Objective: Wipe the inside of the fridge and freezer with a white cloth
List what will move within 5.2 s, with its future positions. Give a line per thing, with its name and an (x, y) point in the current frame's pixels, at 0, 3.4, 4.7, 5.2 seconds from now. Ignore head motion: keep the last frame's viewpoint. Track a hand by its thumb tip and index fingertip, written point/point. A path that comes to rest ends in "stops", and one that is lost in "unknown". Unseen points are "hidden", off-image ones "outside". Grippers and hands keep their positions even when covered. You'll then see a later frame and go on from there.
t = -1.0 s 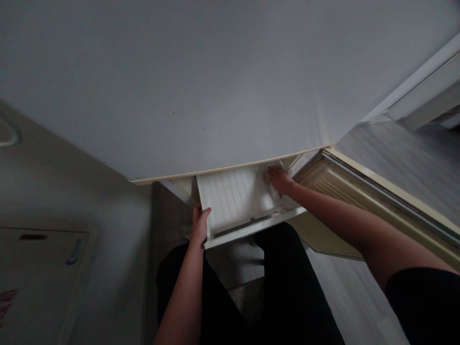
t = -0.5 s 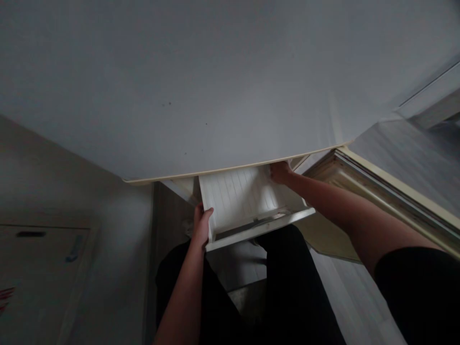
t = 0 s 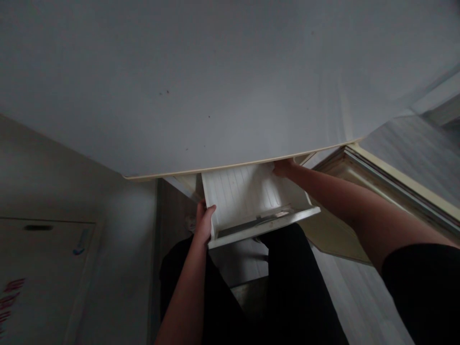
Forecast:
white cloth: hidden hidden (292, 202) (307, 200)
left hand: (214, 206)/(210, 202) (214, 203)/(211, 202) (207, 202)/(209, 202) (193, 216)/(208, 213)

